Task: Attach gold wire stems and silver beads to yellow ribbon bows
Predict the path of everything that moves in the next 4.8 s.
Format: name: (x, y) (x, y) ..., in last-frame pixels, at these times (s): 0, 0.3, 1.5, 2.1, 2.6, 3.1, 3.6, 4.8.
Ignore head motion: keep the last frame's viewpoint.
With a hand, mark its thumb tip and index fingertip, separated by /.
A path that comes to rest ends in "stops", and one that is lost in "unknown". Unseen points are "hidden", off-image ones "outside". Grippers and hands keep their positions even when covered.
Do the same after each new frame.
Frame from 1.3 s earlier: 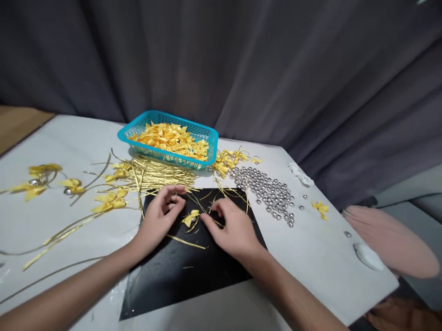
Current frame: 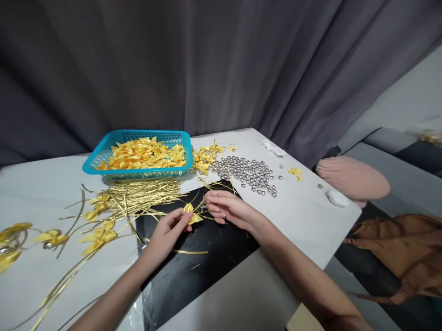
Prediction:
left hand: (195, 213)/(192, 224) (197, 215)/(193, 226) (194, 212)/(192, 230) (197, 219)/(195, 219) (192, 224)/(192, 224) (188, 215)/(186, 216) (190, 218)/(189, 216) (191, 212)/(190, 217)
right hand: (205, 196)/(211, 202) (204, 198)/(207, 202) (196, 212)/(196, 217) (196, 211)/(197, 216) (196, 215)/(195, 220) (209, 200)/(210, 205) (185, 219)/(196, 216) (187, 227)/(197, 220)

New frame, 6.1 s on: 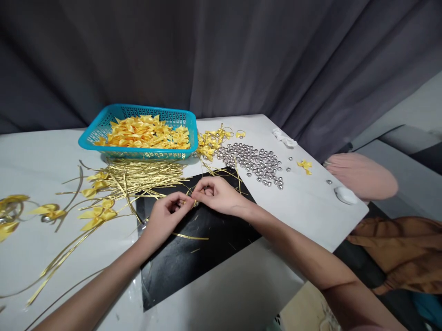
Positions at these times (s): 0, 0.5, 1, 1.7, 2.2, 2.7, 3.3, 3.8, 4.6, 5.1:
pink thread snips: (234, 194) (234, 194) (234, 194) (234, 194) (234, 194) (234, 194) (225, 190) (219, 187) (208, 188) (212, 198)
left hand: (196, 201)/(193, 207) (197, 204)/(193, 208) (193, 200)/(191, 209) (189, 199)/(188, 200) (196, 201)/(193, 202) (194, 202)/(197, 200) (193, 200)/(197, 199) (192, 195)/(194, 198) (196, 198)/(197, 201) (187, 193)/(191, 195)
right hand: (192, 198)/(196, 200) (195, 191)/(198, 193) (193, 187)/(197, 190) (192, 186)/(196, 190) (192, 186)/(198, 193) (189, 193)/(195, 197) (203, 185)/(204, 191) (221, 187)/(220, 192) (200, 193)/(197, 191) (206, 205)/(201, 202)

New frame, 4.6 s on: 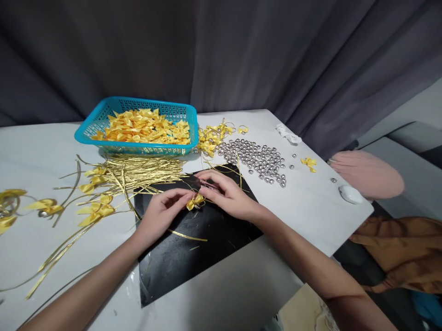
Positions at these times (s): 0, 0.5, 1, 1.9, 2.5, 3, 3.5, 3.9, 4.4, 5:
yellow ribbon bow with silver bead and gold loop: (195, 201) (187, 198) (189, 197) (190, 199) (188, 201) (186, 202) (185, 203) (185, 205) (189, 208) (194, 205)
pink thread snips: (207, 185) (212, 195) (209, 196) (211, 198) (210, 201) (212, 204) (211, 205) (210, 207) (210, 201) (220, 186)
left hand: (195, 195)/(196, 197) (186, 190)/(190, 191) (188, 191)/(193, 192) (191, 190)/(193, 192) (190, 190)/(192, 193) (189, 189)/(190, 193) (189, 189)/(190, 193) (188, 190)/(190, 193) (185, 184)/(186, 187) (192, 208)/(196, 205)
right hand: (199, 190)/(196, 187) (205, 202)/(201, 199) (204, 201)/(201, 201) (201, 200)/(206, 206) (201, 204)/(207, 211) (200, 206)/(205, 213) (198, 207)/(203, 214) (197, 207)/(202, 214) (198, 202)/(204, 206) (197, 202)/(217, 190)

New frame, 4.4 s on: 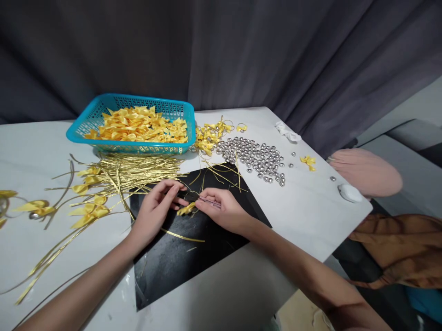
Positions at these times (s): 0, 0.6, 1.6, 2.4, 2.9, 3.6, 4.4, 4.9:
yellow ribbon bow with silver bead and gold loop: (186, 209) (191, 206) (191, 198) (192, 201) (195, 196) (194, 195) (196, 202) (177, 184)
pink thread snips: (207, 201) (217, 187) (217, 190) (214, 190) (215, 187) (221, 185) (217, 187) (235, 176)
left hand: (181, 184)/(183, 187) (189, 209)/(193, 206) (196, 204)/(184, 203) (199, 213)/(194, 203) (196, 202)/(193, 197) (197, 201)/(193, 194) (200, 204)/(199, 201) (176, 185)/(176, 178)
right hand: (194, 202)/(201, 207) (193, 202)/(214, 190) (193, 202)/(212, 193) (195, 201)/(208, 193) (197, 198)/(211, 192) (199, 195)/(215, 188) (199, 196)/(212, 191) (228, 186)/(239, 181)

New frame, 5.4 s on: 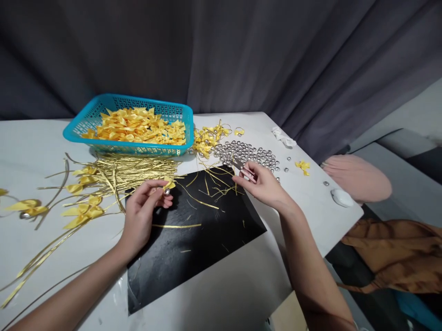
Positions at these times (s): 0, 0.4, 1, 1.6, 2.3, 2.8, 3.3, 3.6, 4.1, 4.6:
yellow ribbon bow with silver bead and gold loop: (169, 186) (182, 191) (187, 199) (186, 203) (185, 203) (190, 199) (192, 200) (192, 199) (191, 194) (186, 200)
pink thread snips: (245, 172) (225, 190) (206, 203) (201, 207) (208, 200) (212, 199) stops
left hand: (166, 188)/(166, 184) (181, 194)/(181, 191) (184, 199)/(181, 194) (188, 205)/(180, 199) (186, 202)/(176, 198) (191, 203)/(184, 186) (191, 204)/(186, 192) (189, 202)/(183, 189) (190, 202)/(180, 200) (186, 198)/(189, 204)
right hand: (234, 177)/(252, 178) (215, 198)/(225, 195) (196, 211)/(213, 212) (192, 214)/(209, 216) (199, 203)/(215, 208) (194, 199)/(198, 201) (194, 197)/(197, 208) (187, 210)/(194, 210) (196, 200)/(196, 204) (195, 200)/(192, 199)

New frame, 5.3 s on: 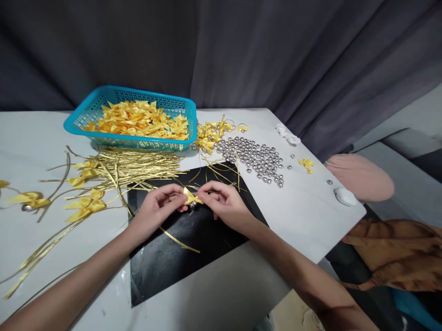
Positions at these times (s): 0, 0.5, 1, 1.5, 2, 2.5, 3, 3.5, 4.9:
yellow ribbon bow with silver bead and gold loop: (191, 198) (194, 194) (195, 197) (196, 197) (192, 200) (196, 203) (197, 206) (196, 197) (194, 200)
left hand: (191, 196)/(187, 198) (197, 208)/(189, 190) (198, 204)/(197, 204) (192, 193)/(188, 205) (188, 189)/(185, 205) (202, 205)/(195, 210) (197, 206)/(191, 216) (191, 197)/(190, 202) (189, 197)/(185, 203)
right hand: (197, 195)/(198, 198) (200, 189)/(200, 194) (199, 191)/(200, 196) (189, 205)/(194, 193) (192, 201)/(194, 205) (195, 199)/(199, 202) (202, 188)/(205, 194) (204, 188)/(207, 193) (197, 199)/(203, 193)

